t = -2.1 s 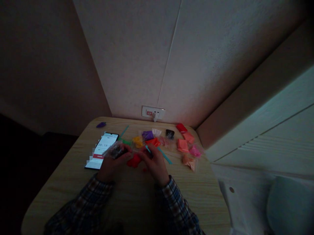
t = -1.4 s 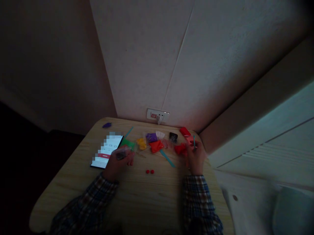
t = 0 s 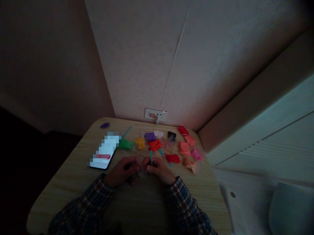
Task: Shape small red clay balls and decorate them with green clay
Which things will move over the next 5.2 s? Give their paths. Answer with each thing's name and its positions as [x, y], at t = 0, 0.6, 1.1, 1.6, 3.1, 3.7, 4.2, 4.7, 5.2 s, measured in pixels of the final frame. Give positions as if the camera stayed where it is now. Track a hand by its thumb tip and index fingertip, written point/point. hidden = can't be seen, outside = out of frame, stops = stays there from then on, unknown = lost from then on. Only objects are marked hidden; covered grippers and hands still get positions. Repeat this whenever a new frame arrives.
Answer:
clear bag of brown clay: [136, 167] [136, 168] [137, 168] [140, 161] [145, 152] [144, 151] [143, 151] [143, 149] [142, 153]
teal plastic sculpting spoon: [152, 157] [152, 158] [152, 158] [155, 158] [142, 167] [142, 165] [143, 167] [154, 164] [158, 162]
left hand: [141, 167]/[139, 173] [143, 169]/[138, 167] [143, 168]/[137, 169] [137, 158]/[133, 153] [139, 162]/[141, 161] [136, 162]/[142, 163] [140, 162]/[143, 164] [139, 160]/[142, 157] [138, 155]/[138, 150]
right hand: [146, 167]/[144, 170] [144, 167]/[145, 169] [142, 168]/[143, 169] [144, 162]/[146, 165] [145, 167]/[142, 165] [141, 166]/[142, 164] [147, 167]/[143, 166] [153, 162]/[149, 165] [152, 160]/[150, 167]

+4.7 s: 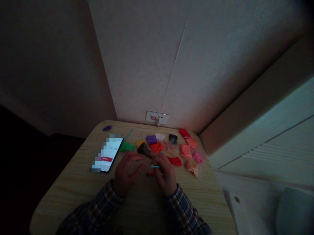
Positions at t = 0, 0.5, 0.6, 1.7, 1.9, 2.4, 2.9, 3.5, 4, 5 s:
clear bag of brown clay: [145, 151] [144, 155] [144, 155] [141, 156] [141, 155] [141, 155] [141, 156] [141, 157] stops
left hand: [141, 163]/[144, 159] [140, 158]/[140, 153] [139, 158]/[139, 154] [138, 156]/[135, 156] [138, 155]/[135, 156] [137, 155]/[134, 155] [136, 156]/[136, 153] [140, 160]/[142, 155] [144, 163]/[142, 160] [144, 164]/[141, 160]

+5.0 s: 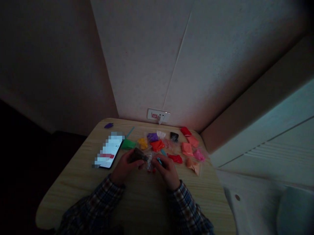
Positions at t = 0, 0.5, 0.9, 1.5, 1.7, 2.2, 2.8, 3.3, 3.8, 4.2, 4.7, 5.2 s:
clear bag of brown clay: [140, 155] [141, 155] [142, 154] [141, 154] [142, 154] [142, 154] [142, 154] [147, 152] [152, 153] [151, 154] [150, 153] [147, 154]
teal plastic sculpting spoon: [159, 161] [160, 161] [161, 161] [162, 160] [162, 160] [162, 160] [162, 160] [162, 161] [149, 171] [148, 172] [147, 173] [146, 177]
left hand: [146, 161]/[143, 157] [145, 159]/[143, 156] [144, 159]/[143, 154] [146, 162]/[144, 153] [146, 163]/[143, 155] [147, 162]/[145, 151] [146, 160]/[144, 152] [142, 155]/[138, 148] [149, 166]/[148, 161] [146, 162]/[148, 162] [145, 163]/[147, 162] [145, 162]/[145, 164]
right hand: [151, 160]/[152, 169] [153, 159]/[153, 168] [152, 159]/[153, 168] [153, 158]/[153, 167] [153, 158]/[154, 167] [154, 158]/[154, 167] [154, 158]/[154, 167] [154, 158]/[152, 163] [151, 166]/[148, 168] [149, 167]/[145, 168] [151, 168]/[146, 168] [151, 169]/[143, 168]

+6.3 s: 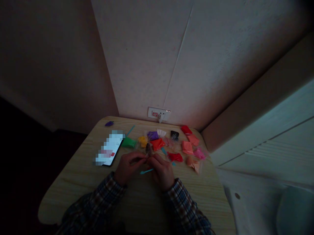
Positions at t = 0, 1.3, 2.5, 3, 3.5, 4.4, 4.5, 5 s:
clear bag of brown clay: [149, 151] [147, 151] [147, 144] [151, 148] [152, 147] [154, 149] [153, 150] [155, 154]
teal plastic sculpting spoon: [147, 171] [150, 171] [147, 161] [149, 170] [155, 161] [156, 169] [156, 172] [143, 181]
left hand: [146, 160]/[147, 160] [148, 159]/[144, 161] [147, 154]/[148, 155] [147, 153]/[145, 156] [149, 155]/[151, 156] [151, 156]/[149, 158] [151, 156]/[149, 158] [149, 149]/[146, 153]
right hand: [151, 163]/[145, 166] [151, 165]/[146, 168] [150, 160]/[146, 161] [148, 160]/[146, 167] [148, 155]/[148, 163] [151, 156]/[149, 165] [151, 157]/[150, 166] [146, 163]/[146, 172]

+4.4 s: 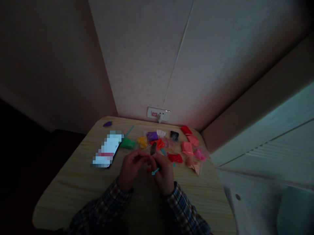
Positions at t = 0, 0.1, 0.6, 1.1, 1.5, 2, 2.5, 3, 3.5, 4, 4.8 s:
clear bag of brown clay: [153, 150] [152, 151] [154, 155] [152, 155] [148, 161] [147, 160] [147, 161] [145, 161] [146, 165] stops
teal plastic sculpting spoon: [156, 171] [155, 174] [142, 184] [170, 162] [174, 164] [163, 161] [159, 162] [158, 162] [156, 166] [156, 167] [154, 170]
left hand: [150, 158]/[148, 159] [150, 157]/[148, 160] [148, 150]/[145, 154] [156, 178]/[155, 143] [152, 167]/[157, 154] [151, 169]/[152, 154] [153, 168]/[156, 158] [151, 168]/[154, 161] [152, 171]/[153, 167] [151, 171]/[153, 167] [150, 172]/[153, 169]
right hand: [150, 158]/[148, 167] [150, 159]/[149, 168] [145, 165]/[145, 174] [155, 157]/[159, 171] [157, 158]/[162, 172] [169, 164]/[162, 167] [166, 164]/[162, 162] [165, 163]/[162, 165] [164, 167]/[159, 169] [164, 169]/[158, 170] [162, 171]/[157, 175]

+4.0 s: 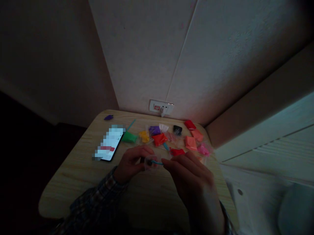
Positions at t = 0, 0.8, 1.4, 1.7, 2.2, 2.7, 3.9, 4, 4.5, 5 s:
clear bag of brown clay: [147, 161] [146, 162] [146, 160] [144, 152] [138, 148] hidden [134, 144] stops
teal plastic sculpting spoon: [158, 163] [157, 166] [163, 160] [169, 156] [163, 149] [168, 127] [185, 94] [187, 93] [189, 94] [194, 97]
small piece of brown clay: hidden hidden [156, 159] [162, 154] [156, 148] [159, 126] hidden hidden hidden hidden
left hand: [153, 166]/[155, 163] [152, 167]/[155, 165] [152, 166]/[154, 161] [149, 158]/[149, 150] [134, 155]/[144, 147] [163, 131]/[165, 122] [156, 101]/[145, 103] [151, 93]/[146, 102] [161, 99]/[157, 97] [159, 107]/[153, 110]
right hand: [167, 165]/[161, 165] [165, 167]/[159, 171] [167, 161]/[163, 164] [172, 158]/[169, 157] [167, 151]/[163, 149] [177, 128]/[170, 124] [192, 99]/[188, 92] [195, 99]/[190, 92] [199, 98]/[188, 93] [204, 101]/[191, 101]

